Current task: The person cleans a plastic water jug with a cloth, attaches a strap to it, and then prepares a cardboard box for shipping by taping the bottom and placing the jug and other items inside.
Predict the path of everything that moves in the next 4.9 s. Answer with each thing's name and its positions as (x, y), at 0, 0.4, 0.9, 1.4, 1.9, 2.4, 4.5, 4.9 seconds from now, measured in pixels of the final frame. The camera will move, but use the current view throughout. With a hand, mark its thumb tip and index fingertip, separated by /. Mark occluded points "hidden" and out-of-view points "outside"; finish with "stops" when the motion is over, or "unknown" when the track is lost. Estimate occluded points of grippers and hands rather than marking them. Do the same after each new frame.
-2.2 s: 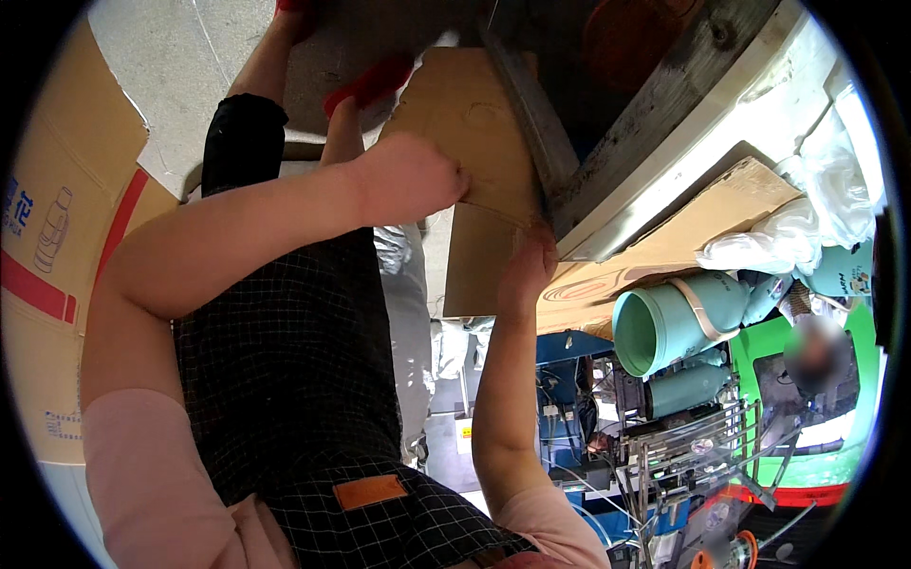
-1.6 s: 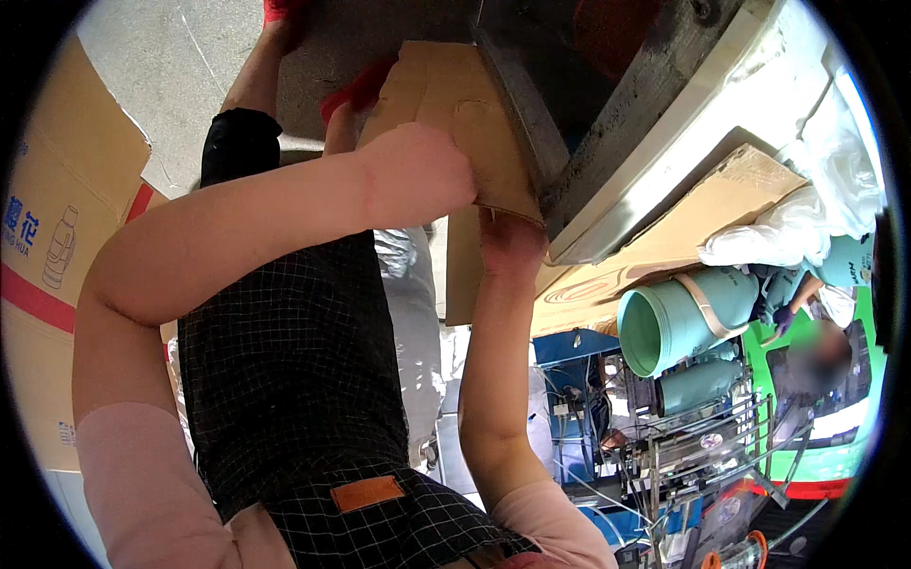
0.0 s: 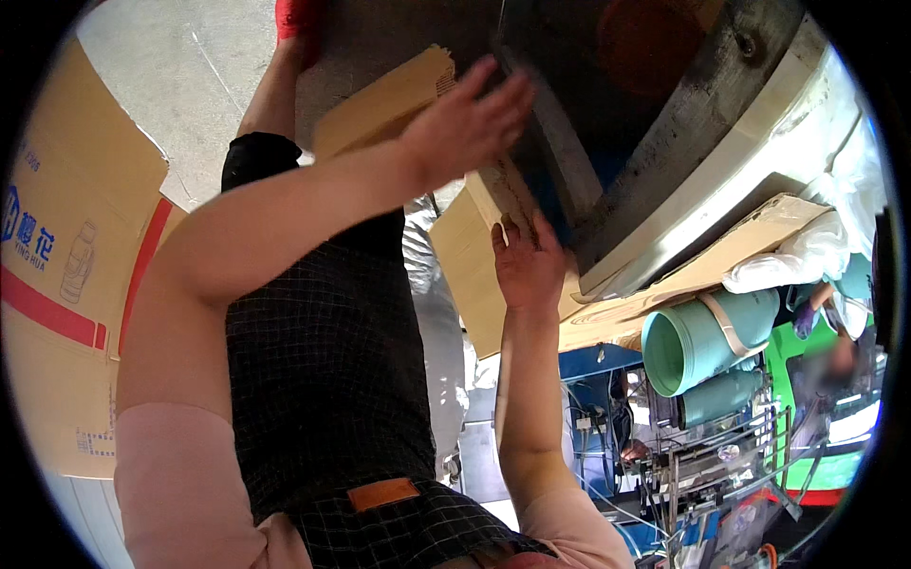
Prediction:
flattened brown cardboard box with red print: (491, 242) (486, 232) (481, 236) (516, 259) (474, 265) (469, 261) (589, 234) (589, 234)
left hand: (492, 144)/(521, 107) (470, 144)/(460, 136) (469, 131)/(464, 123) (456, 156)/(457, 145) (448, 110)/(452, 93) (409, 125)/(408, 119) unknown
right hand: (543, 217)/(532, 204) (533, 221)/(524, 207) (519, 222)/(521, 201) (459, 176)/(473, 165) (472, 174)/(474, 168) (470, 183)/(470, 171) (291, 131)/(297, 124) (331, 241)/(334, 217)

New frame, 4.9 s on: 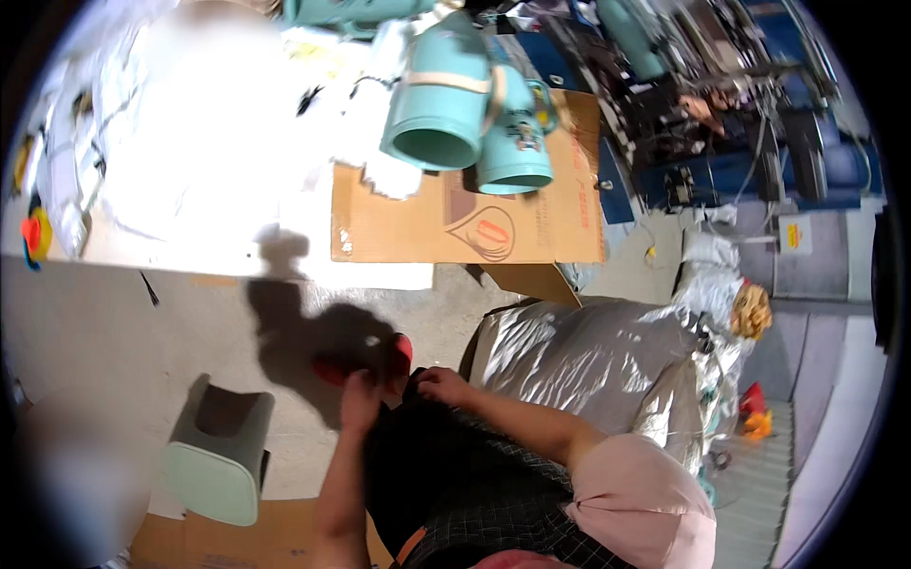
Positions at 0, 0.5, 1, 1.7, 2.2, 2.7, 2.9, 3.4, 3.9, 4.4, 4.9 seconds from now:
teal plastic jug with beige strap: (512, 135) (512, 135) (505, 119) (529, 112) stops
blue and orange tape dispenser with yellow tape roll: (36, 235) (36, 235) (36, 235) (36, 235) (36, 235) (36, 235) (36, 235) (47, 303) (354, 459) (393, 440) (428, 355)
left hand: (377, 388)/(363, 374) (393, 395)/(376, 382) (340, 343)/(329, 327) (388, 346)/(372, 330) (364, 359)/(345, 351) (71, 291)/(64, 305) (63, 250)/(55, 257) (68, 336)/(71, 312) (276, 374)/(287, 388) (353, 382)/(349, 387) (408, 209)/(397, 206)
right hand: (418, 385)/(417, 380) (490, 304)/(483, 306) (513, 147)/(508, 150) (497, 268)/(493, 268) (493, 253)/(491, 259) (415, 299)/(415, 296) (304, 369)/(306, 363) (109, 361)/(123, 334) (326, 472)/(359, 443) (357, 463)/(403, 431) (378, 397)/(415, 365)

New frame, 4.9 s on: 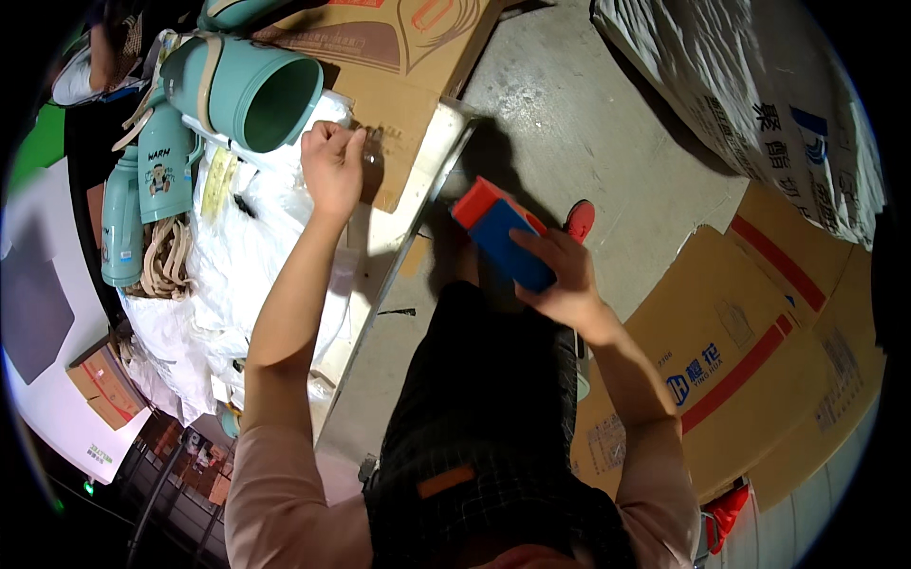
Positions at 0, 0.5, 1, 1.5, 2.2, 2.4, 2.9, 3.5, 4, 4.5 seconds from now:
blue and orange tape dispenser with yellow tape roll: (503, 233) (506, 179) (518, 181) (466, 162) (497, 270) (456, 275) (425, 251) (451, 253) (450, 217) (475, 218)
left hand: (362, 137)/(357, 148) (428, 99)/(394, 62) (453, 148)/(423, 102) (452, 147)/(428, 101) (443, 252)/(455, 256) (411, 249)/(424, 259) (389, 222)/(411, 232) (360, 203)/(361, 214) (396, 150)/(376, 125) (412, 143)/(383, 106)
right hand: (527, 283)/(519, 235) (526, 226)/(513, 190) (518, 221)/(509, 183) (457, 187)/(454, 155) (519, 327)/(505, 290) (491, 327)/(470, 292) (473, 306)/(449, 274) (489, 307)/(469, 267) (481, 262)/(461, 223) (486, 265)/(472, 229)

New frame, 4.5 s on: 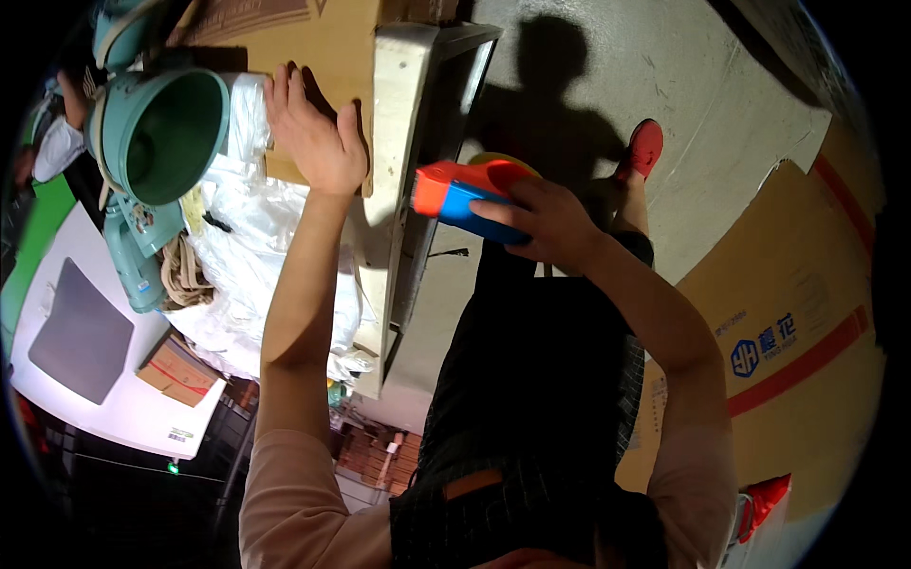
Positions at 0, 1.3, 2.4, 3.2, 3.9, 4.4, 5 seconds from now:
blue and orange tape dispenser with yellow tape roll: (474, 196) (446, 161) (560, 198) (685, 233) hidden hidden hidden
left hand: (363, 105)/(302, 73) (402, 160)/(370, 109) (393, 115)/(333, 98) (522, 190)/(511, 148) unknown
right hand: (510, 244)/(474, 209) (455, 187)/(431, 157) (564, 243)/(586, 210) (681, 292)/(717, 248) unknown

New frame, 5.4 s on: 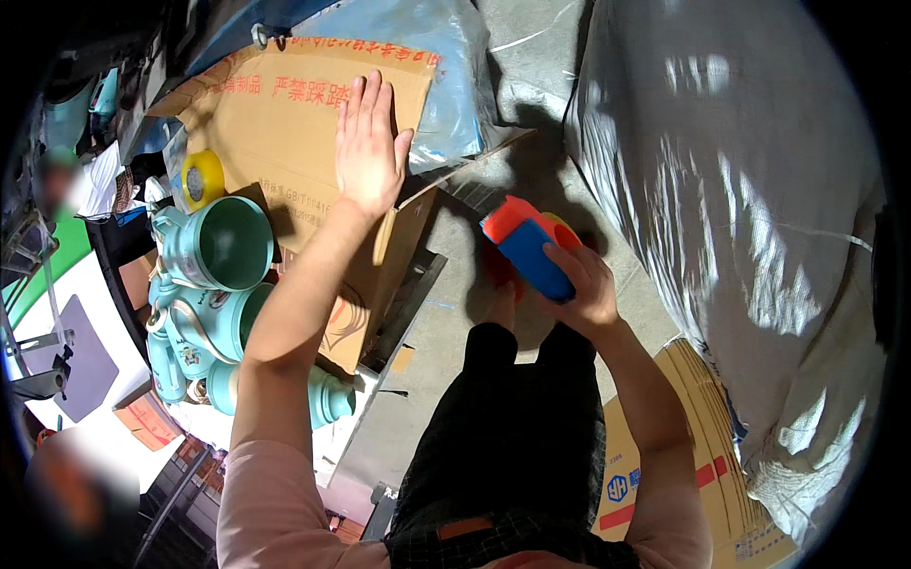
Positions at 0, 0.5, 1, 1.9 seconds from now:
blue and orange tape dispenser with yellow tape roll: (531, 248) (555, 253) (522, 201) (498, 190)
left hand: (414, 135)/(389, 82) (460, 176)/(435, 103) (467, 166)/(436, 98) (471, 161)/(449, 86)
right hand: (544, 287)/(544, 246) (571, 297)/(569, 258) (521, 240)/(530, 190) (482, 211)/(514, 184)

